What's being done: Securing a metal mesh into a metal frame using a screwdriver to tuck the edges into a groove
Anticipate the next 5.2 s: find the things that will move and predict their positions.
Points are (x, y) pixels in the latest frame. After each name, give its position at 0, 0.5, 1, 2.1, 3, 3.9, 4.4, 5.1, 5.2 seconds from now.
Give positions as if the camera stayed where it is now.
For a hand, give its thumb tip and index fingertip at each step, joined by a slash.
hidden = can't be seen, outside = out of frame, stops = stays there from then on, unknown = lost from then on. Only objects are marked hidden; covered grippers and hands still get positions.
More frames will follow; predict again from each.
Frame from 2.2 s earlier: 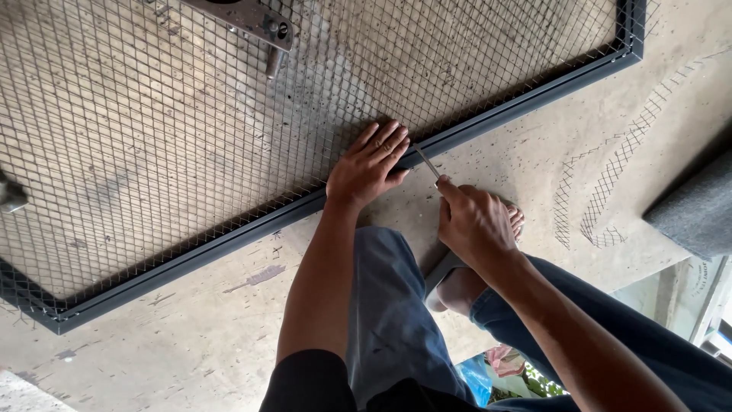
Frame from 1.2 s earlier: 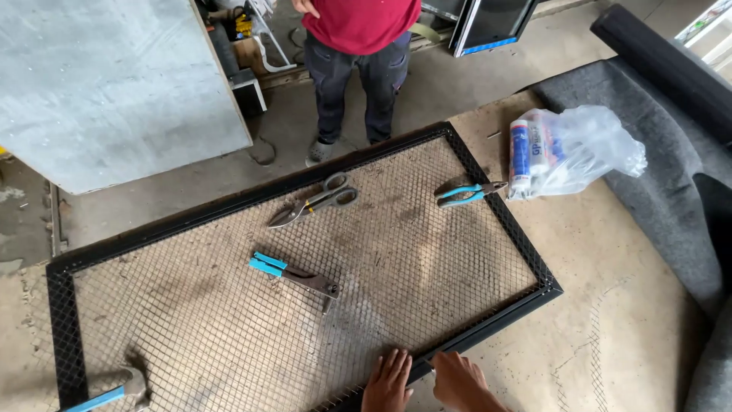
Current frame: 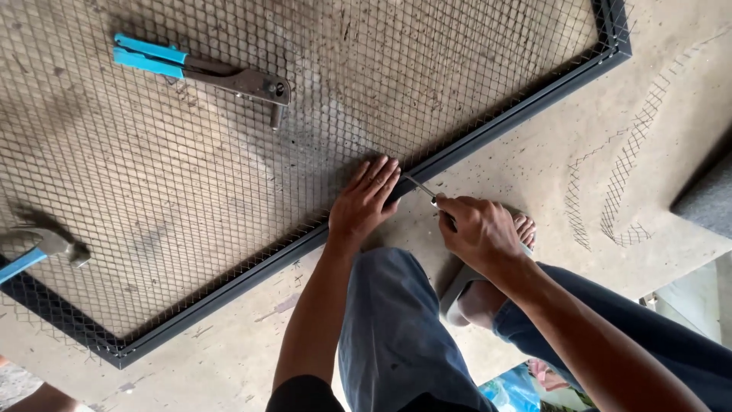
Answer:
flathead screwdriver with black handle: (435, 200) (436, 201) (424, 190) (432, 184) (428, 205) (419, 208) (420, 212) (413, 217) (413, 217)
left hand: (399, 195)/(399, 170) (400, 196)/(399, 170) (400, 195)/(400, 170) (399, 196)/(399, 170) (378, 210)/(376, 184) stops
right hand: (443, 213)/(436, 203) (442, 216)/(437, 206) (436, 210)/(429, 197) (439, 186)/(438, 190) (439, 220)/(429, 209) (427, 218)/(421, 206) (427, 226)/(419, 218) (423, 226)/(411, 217) (423, 225)/(410, 215)

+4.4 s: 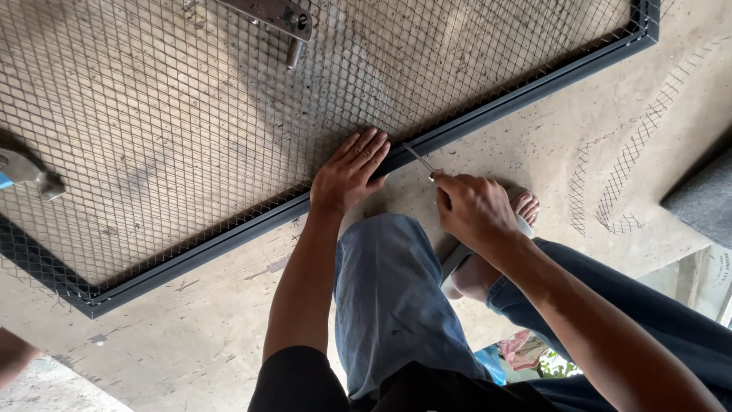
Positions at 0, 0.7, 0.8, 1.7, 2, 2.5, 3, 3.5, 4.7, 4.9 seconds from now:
flathead screwdriver with black handle: (433, 174) (428, 176) (428, 178) (425, 174) (418, 177) (418, 181) (418, 163) (407, 187) stops
left hand: (387, 171)/(390, 143) (389, 171)/(389, 141) (389, 171)/(390, 143) (389, 172)/(388, 142) (389, 172)/(381, 143) (389, 173)/(380, 145) (389, 173)/(381, 144) (356, 190)/(353, 157) stops
right hand: (440, 188)/(432, 180) (438, 187)/(425, 177) (437, 186)/(425, 175) (435, 185)/(424, 178) (430, 187)/(416, 179) (428, 192)/(418, 187) (422, 164)/(432, 191) (416, 197)/(407, 185) (410, 197)/(399, 183) (408, 200)/(401, 186)

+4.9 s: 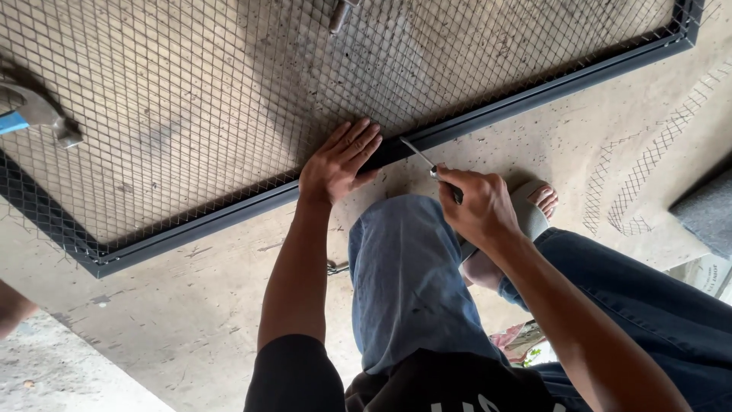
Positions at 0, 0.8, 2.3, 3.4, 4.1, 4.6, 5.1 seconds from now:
flathead screwdriver with black handle: (435, 171) (429, 173) (423, 177) (419, 174) (414, 182) (396, 162) (656, 208)
right hand: (440, 182)/(433, 168) (437, 186)/(429, 171) (430, 192)/(424, 179) (425, 182)/(416, 173) (418, 194)/(414, 179) (402, 181)/(403, 178) (670, 220)/(655, 201)

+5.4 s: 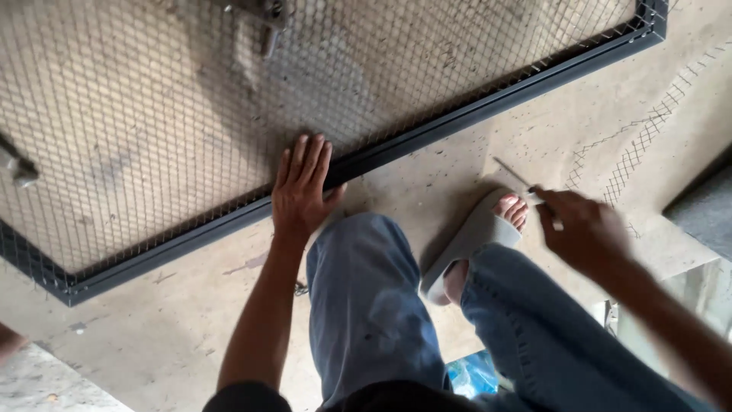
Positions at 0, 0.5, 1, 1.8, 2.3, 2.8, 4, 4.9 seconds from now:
flathead screwdriver with black handle: (533, 192) (515, 189) (523, 176) (643, 126) (624, 78) (714, 32) (619, 10) (625, 6)
left hand: (345, 181)/(328, 144) (461, 133)/(449, 73) (523, 98)/(528, 60) (542, 96)/(547, 54) (539, 93)/(547, 58) (543, 92)/(548, 57) (565, 87)/(579, 50) (576, 78)/(588, 48)
right hand: (543, 206)/(531, 187) (522, 207)/(516, 196) (529, 198)/(532, 194) (647, 140)/(648, 129) (627, 94)/(626, 75) (664, 76)/(698, 44) (606, 40)/(634, 11) (608, 39)/(633, 13)

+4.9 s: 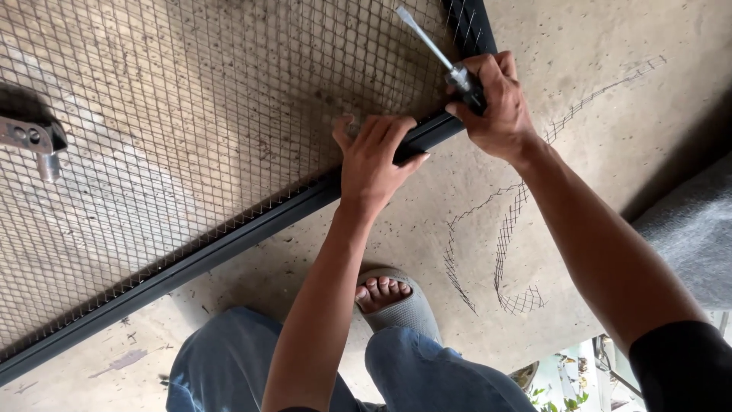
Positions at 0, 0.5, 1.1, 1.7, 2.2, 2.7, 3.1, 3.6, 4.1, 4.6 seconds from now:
flathead screwdriver with black handle: (456, 73) (455, 75) (456, 72) (454, 76) (455, 73) (458, 70) (464, 66) (440, 145) (425, 185) (414, 190)
left hand: (423, 152)/(412, 129) (425, 150)/(412, 131) (428, 151)/(416, 110) (430, 145)/(433, 104) (431, 148)/(440, 111) (437, 149)/(441, 110) (421, 166)/(415, 110) (387, 180)/(362, 129) (381, 171)/(364, 132) (385, 173)/(366, 133)
right hand: (452, 106)/(462, 83) (453, 105)/(460, 79) (456, 99)/(460, 80) (459, 100)/(464, 79) (456, 90)/(466, 84) (464, 95)/(464, 86) (460, 93)/(461, 84) (435, 176)/(449, 123) (426, 198)/(424, 190) (424, 200)/(415, 191)

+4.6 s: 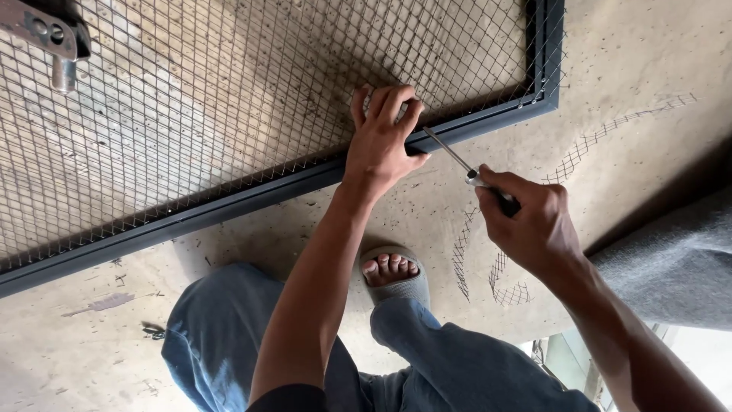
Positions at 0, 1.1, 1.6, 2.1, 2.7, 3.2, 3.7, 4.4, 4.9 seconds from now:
flathead screwdriver with black handle: (474, 176) (465, 176) (461, 183) (448, 165) (502, 166) (489, 171) (477, 154) (485, 169) (478, 168)
left hand: (422, 153)/(419, 109) (423, 150)/(419, 107) (427, 156)/(415, 110) (427, 158)/(416, 109) (424, 146)/(431, 93) (425, 146)/(439, 106) stops
right hand: (482, 188)/(475, 178) (475, 188)/(467, 180) (467, 199)/(467, 176) (462, 179)/(457, 183) (509, 181)/(499, 167) (491, 195)/(484, 179) (482, 178)/(472, 172) (495, 187)/(492, 166) (486, 184)/(479, 171)

